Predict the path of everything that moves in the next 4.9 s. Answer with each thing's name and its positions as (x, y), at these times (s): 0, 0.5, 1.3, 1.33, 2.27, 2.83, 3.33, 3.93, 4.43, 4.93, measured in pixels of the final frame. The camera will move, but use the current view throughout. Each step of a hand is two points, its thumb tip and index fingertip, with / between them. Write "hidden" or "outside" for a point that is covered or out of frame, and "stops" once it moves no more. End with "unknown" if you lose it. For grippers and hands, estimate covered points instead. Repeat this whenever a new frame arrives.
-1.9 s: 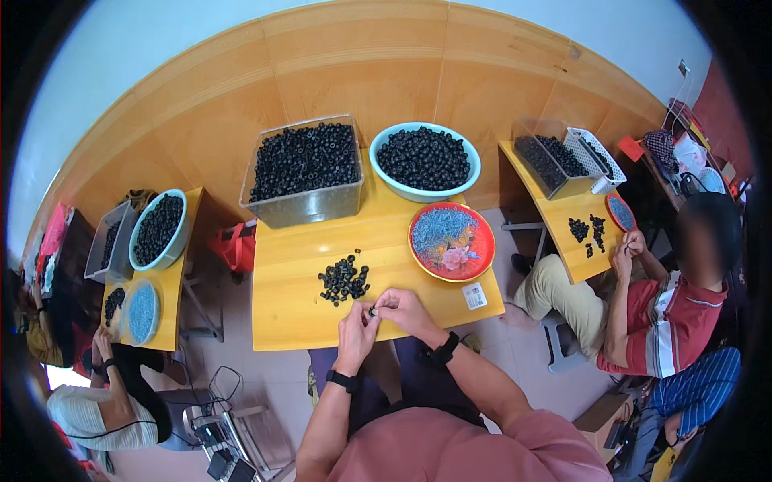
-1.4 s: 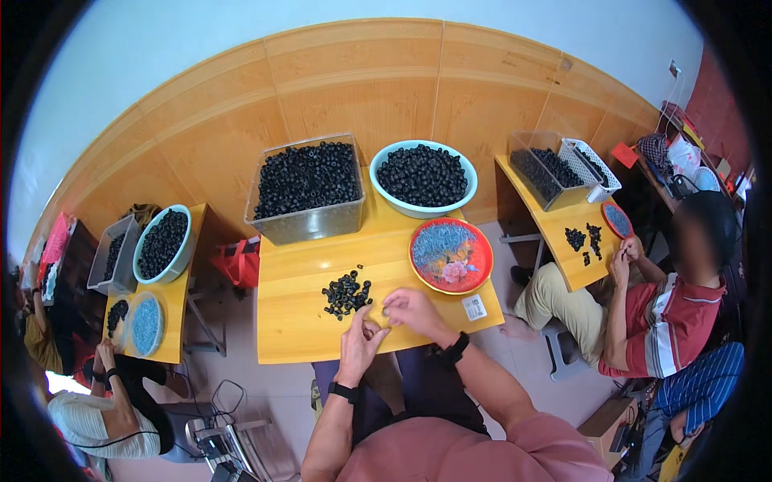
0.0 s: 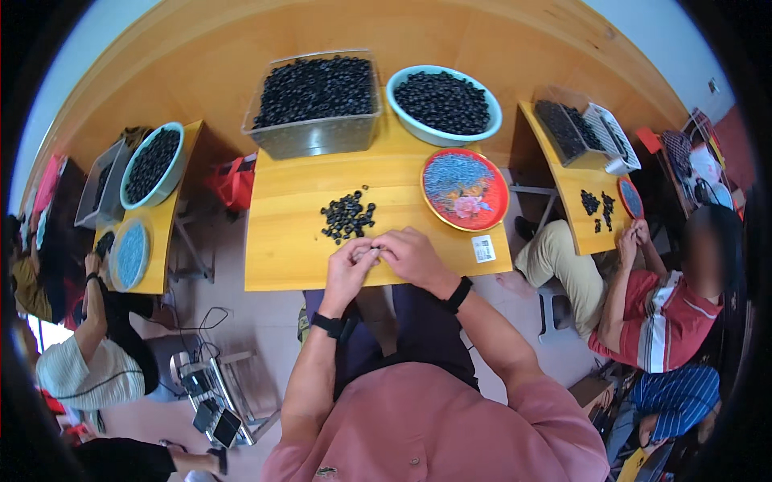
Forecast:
right hand: (382, 251)/(379, 244) (462, 203)/(459, 201) (482, 197)/(480, 194) (484, 196)/(482, 194) (469, 203)/(464, 203) (470, 197)/(465, 194) (463, 211)/(465, 212) (419, 234)/(420, 228) (387, 252)/(385, 245) (390, 248)/(389, 243)

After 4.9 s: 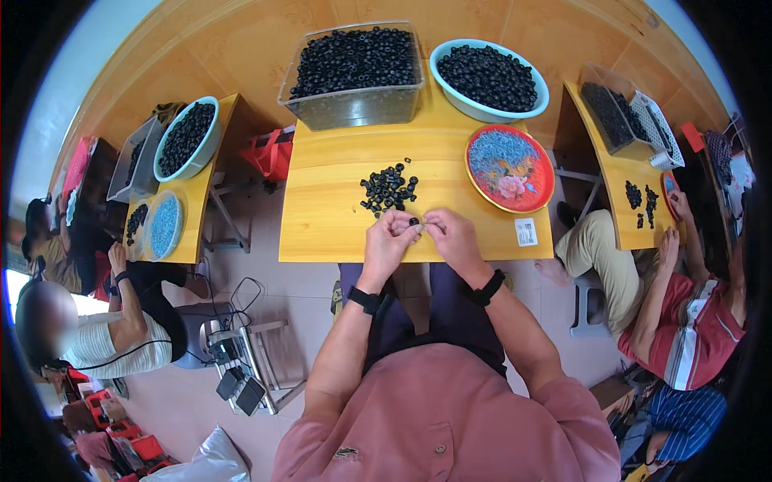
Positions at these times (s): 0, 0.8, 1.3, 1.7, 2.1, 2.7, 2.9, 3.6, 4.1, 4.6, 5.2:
tiny black plastic insert: hidden hidden hidden hidden (416, 198) (422, 216) (422, 217) hidden hidden hidden hidden
right hand: (429, 225)/(429, 219) (427, 223)/(426, 218) (424, 224)/(427, 220) (429, 198)/(430, 195) (426, 197)/(421, 195) (427, 217)/(427, 212) (427, 219)/(427, 214) (428, 220)/(428, 216) (428, 223)/(427, 218) (428, 218)/(425, 215) (426, 218)/(420, 217)

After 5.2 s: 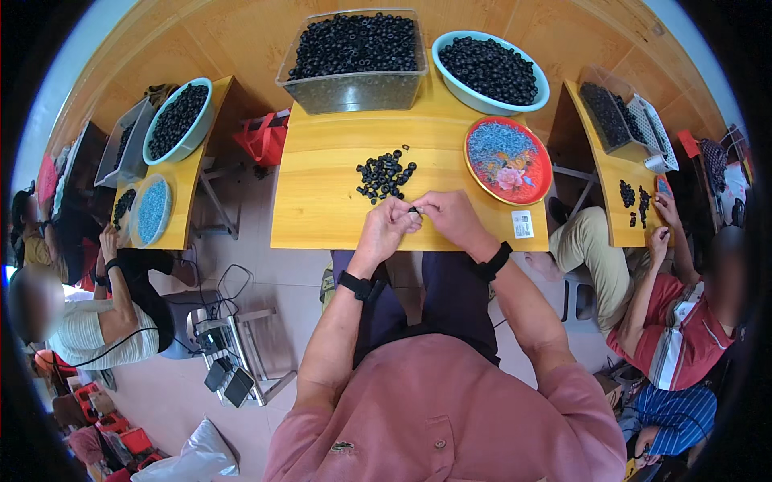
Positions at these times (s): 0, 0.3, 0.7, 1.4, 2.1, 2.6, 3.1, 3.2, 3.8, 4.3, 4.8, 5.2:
left hand: (413, 213)/(411, 211) (412, 212)/(408, 206) (418, 212)/(409, 200) (417, 218)/(412, 212) (423, 222)/(416, 215) (427, 222)/(412, 231) (412, 210)/(410, 201) (411, 212)/(413, 207) stops
right hand: (422, 207)/(416, 206) (422, 210)/(413, 205) (422, 202)/(421, 197) (416, 213)/(418, 212) (494, 105)/(494, 95) (422, 171)/(414, 161) (419, 209)/(414, 196) (416, 223)/(412, 209) (494, 176)/(489, 174) (513, 165)/(508, 156) (526, 173)/(522, 170) (500, 176)/(491, 168)

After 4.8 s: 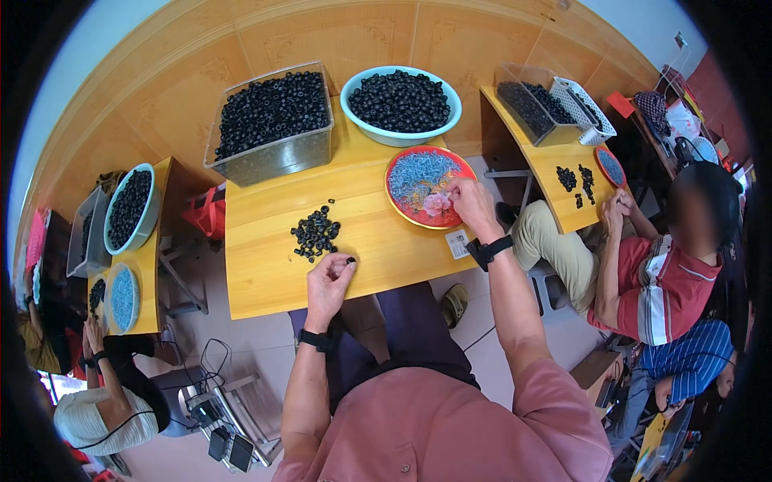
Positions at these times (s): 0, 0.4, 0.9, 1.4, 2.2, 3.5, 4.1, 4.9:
left hand: (353, 264)/(349, 259) (352, 264)/(349, 259) (352, 266)/(348, 260) (353, 265)/(349, 259) (353, 264)/(350, 259) (339, 260)/(333, 253) (351, 262)/(347, 255) (354, 259)/(348, 254)
right hand: (454, 193)/(450, 190) (429, 203)/(418, 197) (434, 204)/(427, 200) (420, 203)/(415, 203) (425, 195)/(422, 193) (350, 262)/(350, 256) (358, 251)/(358, 248) (358, 254)/(356, 250)

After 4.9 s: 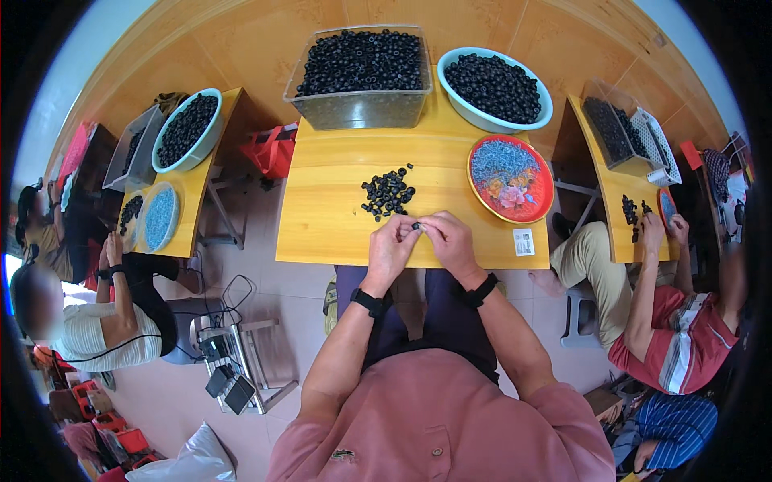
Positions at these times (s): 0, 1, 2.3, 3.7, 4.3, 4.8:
small black plastic part: (416, 225) (377, 258) (413, 228) (415, 216) (412, 222) (409, 224)
left hand: (419, 229)/(414, 222) (381, 264)/(376, 255) (414, 233)/(412, 225) (417, 219)/(414, 220) (421, 228)/(412, 216) (419, 229)/(408, 224)
right hand: (426, 224)/(425, 220) (386, 222)/(391, 215) (427, 229)/(424, 222) (425, 217)/(421, 210) (418, 217)/(420, 216) (419, 219)/(419, 220)

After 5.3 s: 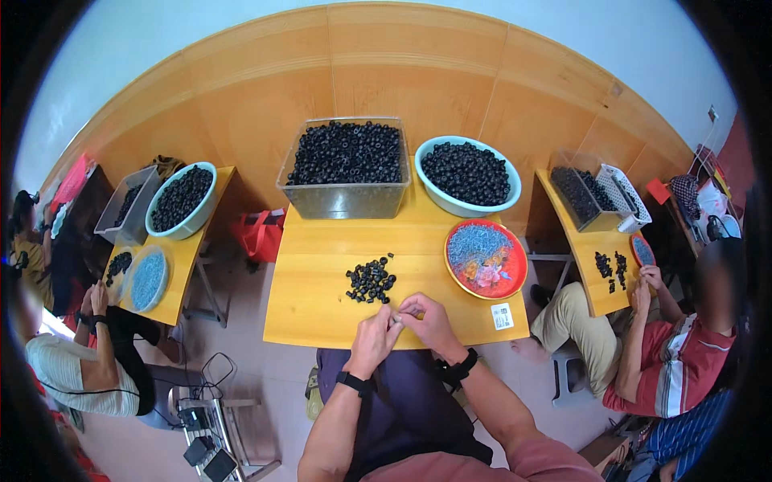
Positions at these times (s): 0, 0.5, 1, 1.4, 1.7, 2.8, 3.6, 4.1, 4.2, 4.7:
small black plastic part: hidden hidden hidden (391, 284) (388, 298) (395, 307) stops
left hand: (402, 320)/(393, 315) (381, 301)/(381, 296) (372, 296)/(376, 293) (385, 302)/(383, 294) (388, 304)/(385, 293) (397, 312)/(392, 304) stops
right hand: (398, 314)/(402, 308) (470, 197)/(476, 182) (401, 271)/(393, 266) (400, 285)/(397, 279) (394, 301)/(391, 293) (495, 266)/(493, 265) (401, 303)/(398, 295) (399, 306)/(397, 297) (399, 306)/(397, 298) (406, 303)/(403, 298)

